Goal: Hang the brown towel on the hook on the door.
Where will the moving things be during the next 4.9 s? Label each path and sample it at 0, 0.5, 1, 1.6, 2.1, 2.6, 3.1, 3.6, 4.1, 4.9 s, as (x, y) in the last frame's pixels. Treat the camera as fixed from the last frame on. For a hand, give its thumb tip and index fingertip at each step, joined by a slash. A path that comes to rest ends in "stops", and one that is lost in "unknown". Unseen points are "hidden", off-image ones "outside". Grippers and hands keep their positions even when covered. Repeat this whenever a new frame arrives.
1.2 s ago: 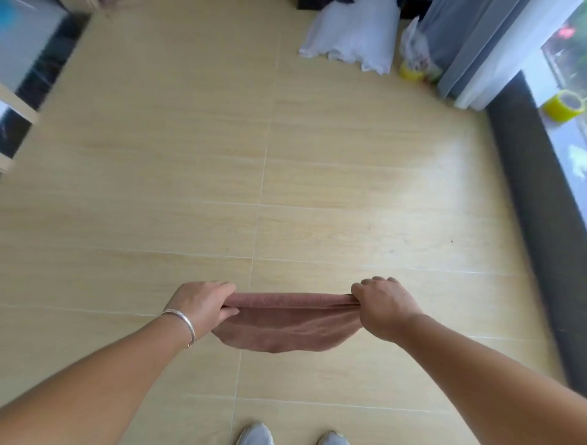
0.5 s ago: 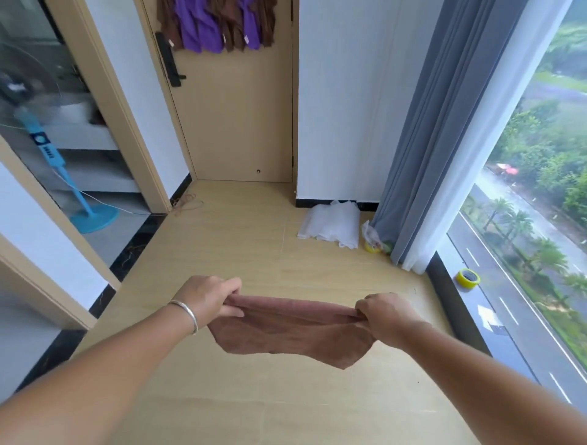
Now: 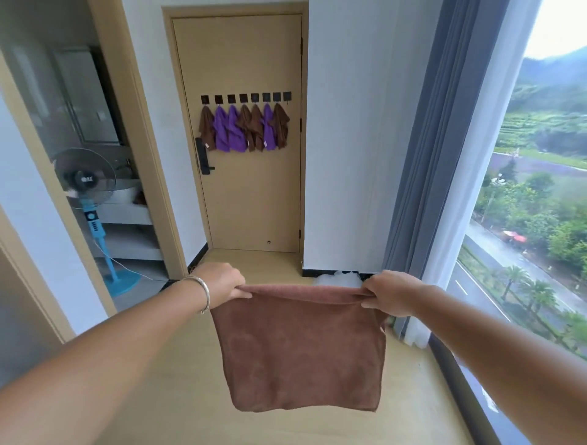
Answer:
brown towel: (301, 349) (326, 287) (306, 263) (244, 206) (233, 190) (257, 156) (265, 153) (261, 141) (261, 142) (276, 128)
left hand: (252, 292)/(231, 292) (248, 209)/(225, 216) (241, 197)/(218, 204) (200, 155)/(187, 161) (195, 145)/(191, 146) (220, 122)/(220, 116) (238, 122)/(238, 117) (236, 118)/(237, 114) (241, 121)/(242, 118) (255, 112)/(262, 105)
right hand: (359, 301)/(365, 297) (387, 225)/(426, 230) (377, 200)/(390, 207) (291, 154)/(299, 157) (274, 143)/(277, 133) (286, 121)/(287, 114) (291, 123)/(292, 120) (281, 115)/(283, 113) (279, 119)/(280, 120) (291, 111)/(286, 110)

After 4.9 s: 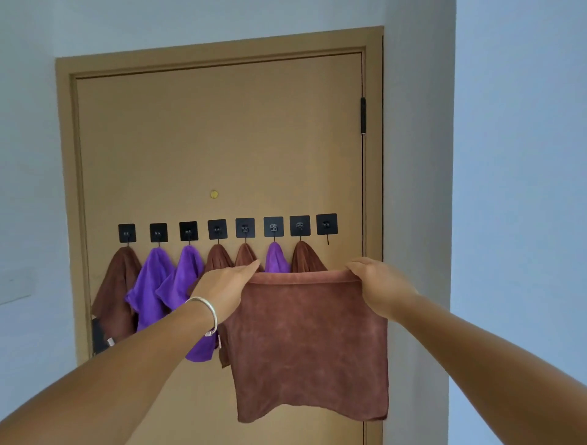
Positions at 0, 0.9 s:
brown towel: (308, 344) (327, 287)
left hand: (230, 281)/(259, 255) (306, 239)/(313, 233)
right hand: (366, 278)/(343, 272) (343, 241)/(340, 230)

